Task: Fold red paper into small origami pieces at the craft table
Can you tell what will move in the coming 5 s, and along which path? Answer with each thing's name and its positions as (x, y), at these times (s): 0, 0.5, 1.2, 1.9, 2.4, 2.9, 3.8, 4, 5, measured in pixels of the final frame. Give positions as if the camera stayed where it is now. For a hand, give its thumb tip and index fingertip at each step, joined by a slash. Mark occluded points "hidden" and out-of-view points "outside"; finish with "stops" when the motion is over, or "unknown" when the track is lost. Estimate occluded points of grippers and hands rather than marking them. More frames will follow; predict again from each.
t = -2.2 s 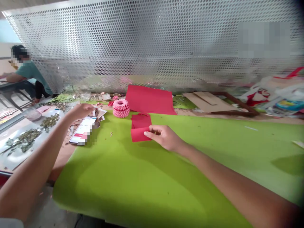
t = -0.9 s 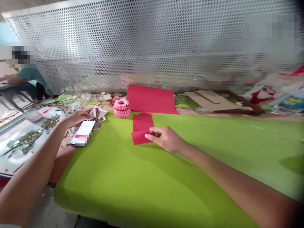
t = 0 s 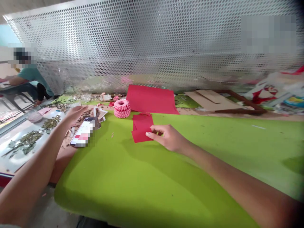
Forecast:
small folded red paper: (141, 136) (146, 130) (143, 139) (142, 140) (143, 140) (141, 134) (140, 133) (141, 127) (141, 133)
left hand: (90, 107)/(88, 110) (146, 138)/(144, 118) (110, 116)/(110, 114) (95, 121)/(92, 118) (95, 117)/(92, 118) (94, 106)/(92, 108) (136, 123)/(138, 126) (138, 126)/(137, 123) (137, 133)/(138, 114)
right hand: (146, 134)/(151, 138) (151, 125)/(152, 131) (144, 133)/(152, 141) (144, 135)/(150, 142) (145, 135)/(152, 142) (145, 134)/(153, 141) (144, 135)/(149, 141) (146, 130)/(145, 133) (147, 138)/(144, 137)

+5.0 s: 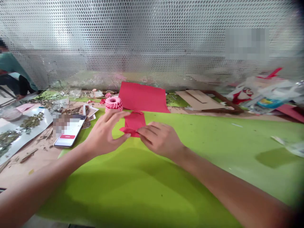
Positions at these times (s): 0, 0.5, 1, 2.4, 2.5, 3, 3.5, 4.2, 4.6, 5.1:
small folded red paper: (132, 132) (130, 154) (131, 154) (142, 154) (141, 156) (146, 138) (135, 126) (135, 130) stops
left hand: (128, 132)/(129, 113) (120, 158)/(127, 151) (121, 159)/(131, 152) (140, 130)/(138, 119) (141, 132)/(138, 121) (140, 137)/(142, 125) (130, 126)/(130, 114) (138, 138)/(138, 125) (135, 130)/(132, 132) (136, 132)/(136, 129)
right hand: (138, 137)/(135, 135) (140, 158)/(131, 150) (139, 158)/(129, 149) (143, 161)/(135, 151) (142, 167)/(134, 152) (146, 141)/(141, 136) (138, 125)/(137, 127) (138, 133)/(136, 132) (141, 132)/(139, 122) (141, 132)/(139, 130)

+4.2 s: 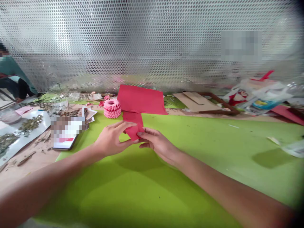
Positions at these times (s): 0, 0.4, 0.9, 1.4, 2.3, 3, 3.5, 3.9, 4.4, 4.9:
small folded red paper: (133, 132) (134, 131) (135, 133) (135, 132) (136, 133) (137, 130) (138, 128) (134, 129) (139, 129) (133, 143)
left hand: (136, 139)/(136, 126) (133, 132)/(130, 133) (134, 133)/(135, 130) (134, 132)/(136, 131) (135, 135)/(136, 128) (133, 133)/(131, 121) (127, 124)/(126, 116) (131, 130)/(127, 136) (140, 131)/(134, 144) (136, 140)/(135, 140)
right hand: (136, 134)/(134, 133) (138, 133)/(137, 123) (138, 133)/(137, 131) (139, 133)/(137, 131) (135, 137)/(134, 140) (138, 133)/(139, 138) (141, 128)/(143, 133) (139, 130)/(140, 135) (140, 137)/(137, 138) (137, 149)/(134, 147)

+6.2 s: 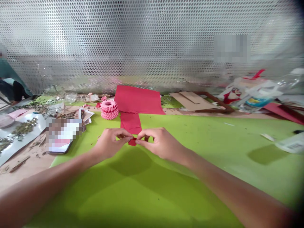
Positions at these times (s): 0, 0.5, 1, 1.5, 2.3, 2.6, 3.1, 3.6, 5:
small folded red paper: (133, 141) (135, 141) (135, 141) (135, 139) (135, 134) (134, 133) (133, 132) (133, 130) (134, 135)
left hand: (128, 137)/(131, 140) (129, 140)/(134, 139) (130, 139)/(132, 140) (129, 136)/(132, 139) (129, 133)/(131, 135) (127, 132)/(130, 133) (126, 132)/(128, 133) (124, 129)/(128, 129) (131, 132)/(129, 137)
right hand: (136, 141)/(136, 142) (138, 140)/(138, 142) (139, 140)/(137, 141) (138, 143)/(138, 141) (138, 136)/(137, 134) (140, 137)/(135, 135) (139, 136)/(133, 132) (141, 134)/(139, 130) (138, 135)/(139, 141)

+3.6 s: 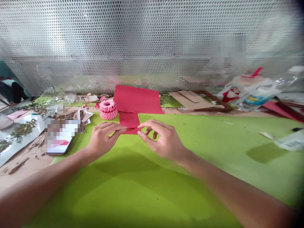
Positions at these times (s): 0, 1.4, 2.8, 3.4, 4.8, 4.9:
small folded red paper: (132, 130) (133, 135) (133, 134) (133, 135) (132, 142) (132, 142)
left hand: (123, 129)/(127, 129) (130, 132)/(128, 137) (132, 135)/(128, 139) (129, 136)/(126, 137) (128, 152)/(131, 151) (128, 152)/(131, 150)
right hand: (140, 134)/(138, 130) (137, 135)/(138, 141) (134, 136)/(132, 140) (137, 135)/(133, 134) (133, 139)/(136, 139) (133, 140)/(136, 139)

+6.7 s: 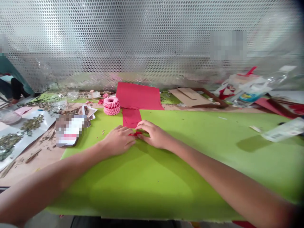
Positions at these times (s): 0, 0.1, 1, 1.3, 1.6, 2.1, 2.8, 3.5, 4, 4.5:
small folded red paper: (136, 134) (136, 134) (137, 133) (137, 132) (137, 127) (136, 127) (137, 130) (140, 138) (137, 134) (133, 133)
left hand: (135, 142)/(135, 142) (135, 139)/(136, 138) (134, 138)/(139, 136) (137, 136)/(136, 128) (138, 129)/(136, 137) (134, 128)/(130, 137) (136, 132)/(132, 139) (137, 135)/(134, 141) (134, 131)/(131, 138) (132, 134)/(133, 131)
right hand: (137, 135)/(135, 132) (137, 136)/(137, 134) (138, 131)/(140, 136) (137, 132)/(137, 137) (138, 129)/(137, 133) (138, 129)/(136, 136) (138, 130)/(139, 135) (139, 133)/(144, 139) (139, 132)/(138, 132) (139, 140)/(136, 139)

